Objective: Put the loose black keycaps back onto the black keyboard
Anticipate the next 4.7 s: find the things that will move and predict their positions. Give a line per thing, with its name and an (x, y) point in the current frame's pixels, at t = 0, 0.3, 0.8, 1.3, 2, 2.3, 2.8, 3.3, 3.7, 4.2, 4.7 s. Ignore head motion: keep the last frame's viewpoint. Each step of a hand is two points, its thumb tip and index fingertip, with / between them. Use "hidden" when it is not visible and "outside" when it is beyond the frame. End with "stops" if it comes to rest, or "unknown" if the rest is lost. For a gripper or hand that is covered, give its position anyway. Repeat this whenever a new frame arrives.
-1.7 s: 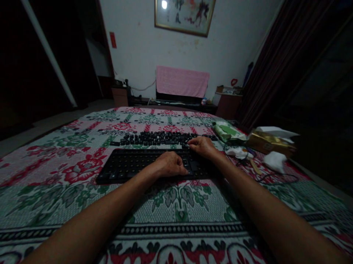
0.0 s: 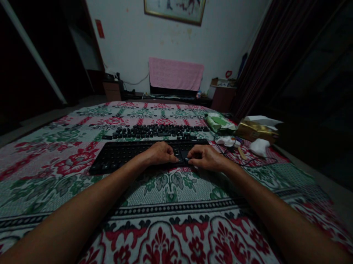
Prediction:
left hand: (178, 159)/(172, 161) (179, 159)/(177, 160) (180, 161)/(186, 159) (180, 161)/(186, 158) (180, 161)/(186, 159) (180, 161)/(187, 160) (181, 162)/(187, 164) (179, 154)/(181, 151) (177, 171)/(177, 148) (175, 165)/(174, 144) (176, 165)/(174, 146)
right hand: (192, 161)/(190, 159) (191, 162)/(190, 160) (191, 162)/(190, 160) (192, 159)/(190, 157) (191, 162)/(189, 160) (190, 162)/(189, 160) (190, 163)/(189, 161) (202, 144)/(201, 141) (202, 146)/(201, 142) (189, 136)/(187, 135) (179, 138)/(179, 137)

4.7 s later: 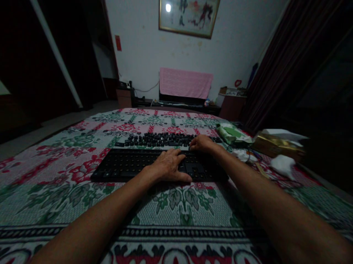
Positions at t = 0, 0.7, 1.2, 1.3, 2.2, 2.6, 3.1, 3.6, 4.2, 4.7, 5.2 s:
black keycap: hidden (190, 148) (190, 148) (190, 148) (198, 174) (197, 172) (195, 174) (195, 174) (196, 174) (195, 175) hidden
right hand: (192, 149)/(191, 148) (191, 150)/(190, 149) (191, 147)/(192, 147) (191, 148)/(191, 148) (203, 177)/(199, 175) (201, 175)/(198, 173) (200, 177)/(197, 174) (200, 176)/(198, 174) (201, 176)/(197, 174) (200, 176)/(199, 179) (204, 151)/(200, 151)

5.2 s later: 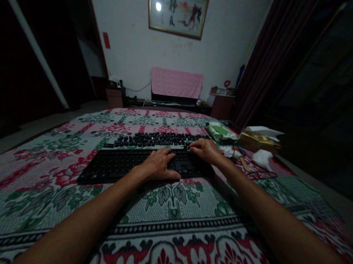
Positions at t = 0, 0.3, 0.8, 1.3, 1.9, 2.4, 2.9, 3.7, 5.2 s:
black keycap: hidden (186, 144) (185, 145) (190, 164) (190, 168) stops
right hand: (193, 149)/(189, 149) (189, 146)/(185, 145) (187, 145)/(186, 146) (194, 167)/(191, 168) (193, 169)/(192, 172) (193, 170)/(193, 171) (193, 170)/(193, 171) (195, 173)/(190, 171) (194, 172)/(190, 172)

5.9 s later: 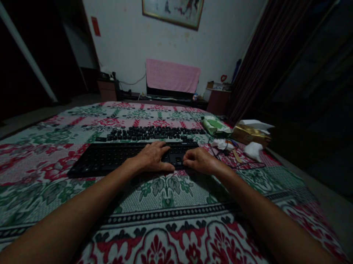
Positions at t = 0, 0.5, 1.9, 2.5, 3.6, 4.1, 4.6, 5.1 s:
black keycap: hidden hidden (190, 136) (191, 160) (190, 160) (191, 160) stops
left hand: (173, 168)/(171, 149) (173, 168)/(171, 149) (183, 152)/(178, 147) (183, 152)/(179, 146) (189, 163)/(188, 158) (188, 162)/(184, 164) (189, 161)/(187, 163) (186, 157)/(189, 159)
right hand: (187, 162)/(186, 164) (201, 150)/(198, 149) (191, 138)/(189, 138) (196, 161)/(193, 163) (196, 161)/(193, 163) (203, 148)/(201, 151) (198, 163)/(193, 162) (201, 163)/(195, 162)

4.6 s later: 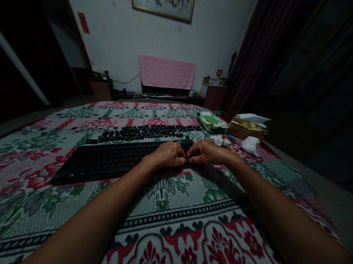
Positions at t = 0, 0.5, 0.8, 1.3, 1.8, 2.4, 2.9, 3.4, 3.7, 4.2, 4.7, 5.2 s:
black keycap: hidden hidden hidden hidden hidden (191, 134) (188, 136) (195, 153) (195, 159) stops
left hand: (183, 160)/(182, 161) (181, 156)/(184, 158) (180, 157)/(185, 157) (184, 160)/(184, 161) (183, 159)/(184, 162) (171, 147)/(172, 147) (171, 148)/(172, 147) (178, 149)/(178, 149) stops
right hand: (193, 162)/(189, 160) (196, 161)/(190, 161) (193, 163)/(189, 162) (193, 164)/(190, 162) (192, 161)/(190, 163) (192, 135)/(190, 133) (189, 137)/(189, 136) (200, 157)/(195, 156) (200, 163)/(195, 162) stops

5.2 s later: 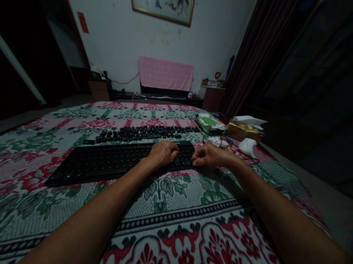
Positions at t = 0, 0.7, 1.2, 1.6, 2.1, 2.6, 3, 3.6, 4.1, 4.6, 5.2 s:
black keyboard: (130, 161) (130, 161) (130, 161) (130, 161) (124, 158) (122, 158) (121, 158) (122, 158) (122, 158) (127, 158) (133, 156)
black keycap: (192, 161) (192, 161) (189, 161) (186, 160) (181, 158) (185, 153) (182, 157) (181, 157) (181, 158) hidden hidden
left hand: (176, 152)/(177, 151) (189, 161)/(189, 162) (186, 166)/(187, 162) (180, 165)/(180, 160) (177, 162)/(178, 158) (178, 162)/(178, 157) (178, 162)/(178, 158) (177, 162)/(179, 157) (178, 162)/(180, 158) (176, 157)/(178, 156) (148, 145)/(150, 143)
right hand: (196, 164)/(194, 163) (197, 165)/(194, 164) (195, 164)/(193, 162) (190, 162)/(188, 162) (187, 159)/(183, 158) (188, 155)/(184, 155) (188, 158)/(183, 159) (188, 157)/(188, 162) (188, 157)/(187, 162) (188, 145)/(185, 149) (184, 143)/(184, 140)

